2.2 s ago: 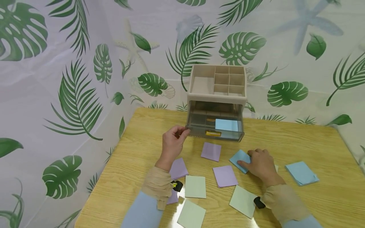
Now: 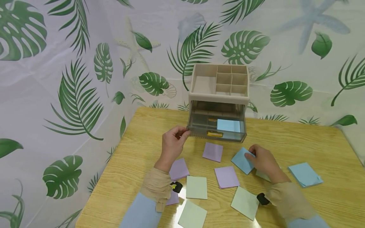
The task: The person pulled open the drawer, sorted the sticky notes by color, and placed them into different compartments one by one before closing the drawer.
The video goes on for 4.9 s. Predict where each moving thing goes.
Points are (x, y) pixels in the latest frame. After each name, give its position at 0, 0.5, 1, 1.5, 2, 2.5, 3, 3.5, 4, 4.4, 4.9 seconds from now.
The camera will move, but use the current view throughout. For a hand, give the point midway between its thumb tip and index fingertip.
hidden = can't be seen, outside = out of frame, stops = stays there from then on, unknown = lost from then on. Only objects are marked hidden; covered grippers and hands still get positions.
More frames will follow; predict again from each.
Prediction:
blue sticky note pad: (243, 161) (246, 156) (253, 147) (261, 129) (259, 115) (247, 111) (234, 113) (231, 117) (231, 119) (230, 119) (230, 122)
right hand: (248, 150) (249, 145) (257, 136) (267, 120) (266, 106) (252, 102) (239, 102) (233, 107) (231, 110) (230, 112) (229, 117)

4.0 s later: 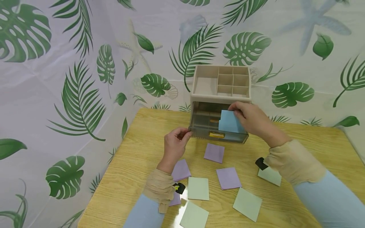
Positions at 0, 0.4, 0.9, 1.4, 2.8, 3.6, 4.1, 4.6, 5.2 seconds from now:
right hand: (233, 111) (232, 113) (231, 118) (230, 121) (230, 123) (248, 112) (275, 118) (291, 138) (302, 156)

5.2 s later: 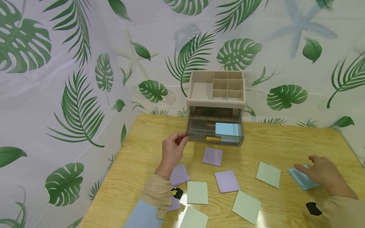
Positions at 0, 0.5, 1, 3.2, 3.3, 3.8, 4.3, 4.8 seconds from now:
blue sticky note pad: (304, 177) (304, 177) (303, 177) (301, 166) (301, 165) (290, 147) (281, 134) (268, 121)
right hand: (299, 157) (297, 162) (297, 168) (307, 152) (307, 150) (294, 133) (284, 120) (272, 107)

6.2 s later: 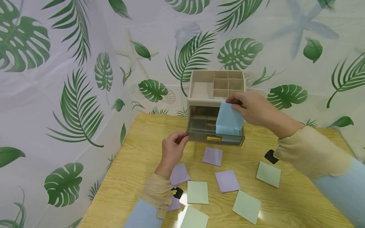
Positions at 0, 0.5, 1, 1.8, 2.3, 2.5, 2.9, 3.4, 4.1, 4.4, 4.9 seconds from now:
blue sticky note pad: (230, 117) (229, 120) (229, 121) (229, 123) (228, 124) stops
right hand: (231, 105) (228, 109) (228, 111) (227, 115) (227, 118) (227, 118) (227, 119) (226, 121) (226, 123) (226, 123) (229, 119)

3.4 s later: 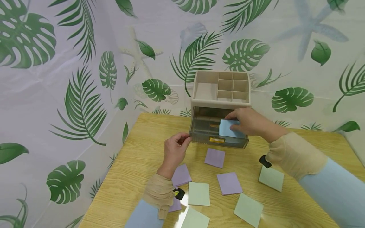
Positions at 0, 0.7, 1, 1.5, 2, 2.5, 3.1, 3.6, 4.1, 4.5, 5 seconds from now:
blue sticky note pad: (232, 129) (232, 129) (233, 130) (240, 127) stops
right hand: (230, 123) (229, 125) (230, 125) (233, 121) (252, 124) (254, 141) (247, 146) (245, 146) (246, 145) (247, 143) (246, 139)

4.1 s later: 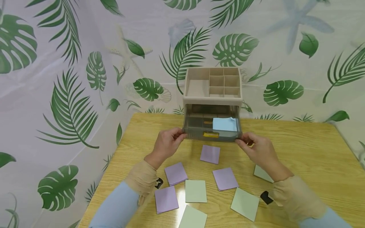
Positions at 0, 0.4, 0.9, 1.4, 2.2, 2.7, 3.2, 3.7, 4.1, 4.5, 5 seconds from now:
translucent gray drawer with yellow handle: (212, 127) (212, 125) (212, 122) (212, 118) (212, 113) stops
left hand: (191, 134) (192, 133) (193, 130) (192, 124) (193, 117) (193, 115) (193, 114) (192, 113) (193, 101) (200, 100) (199, 103)
right hand: (240, 140) (240, 138) (240, 133) (238, 128) (237, 121) (237, 119) (237, 117) (237, 117) (235, 120) (223, 126) (214, 124)

